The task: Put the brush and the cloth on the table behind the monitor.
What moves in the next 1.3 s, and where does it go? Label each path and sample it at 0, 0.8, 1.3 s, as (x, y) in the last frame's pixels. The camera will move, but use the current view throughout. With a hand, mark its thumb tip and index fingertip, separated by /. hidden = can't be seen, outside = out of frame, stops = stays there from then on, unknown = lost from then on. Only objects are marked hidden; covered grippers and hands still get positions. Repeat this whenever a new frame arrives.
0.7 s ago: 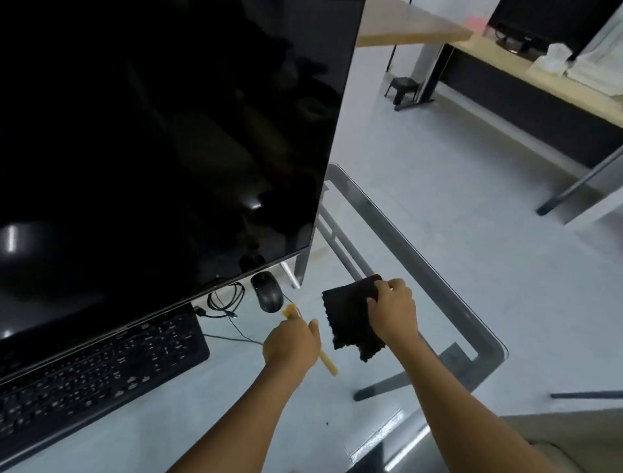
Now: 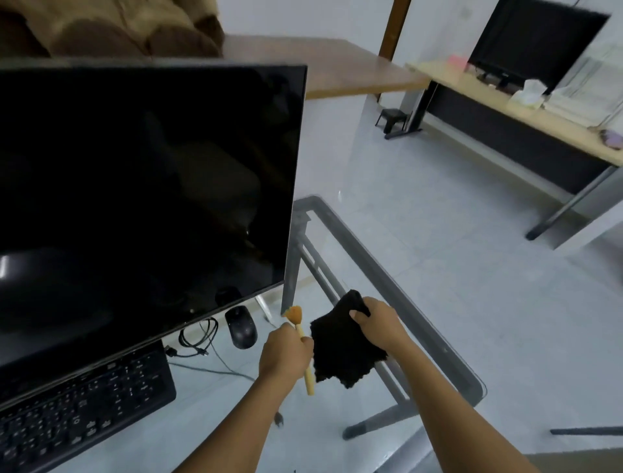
small yellow-handled brush: (303, 351) outside (273, 66)
black cloth: (344, 341) outside (324, 69)
left hand: (304, 335)/(298, 344) outside (263, 46)/(264, 66)
right hand: (353, 309)/(358, 315) outside (344, 29)/(350, 25)

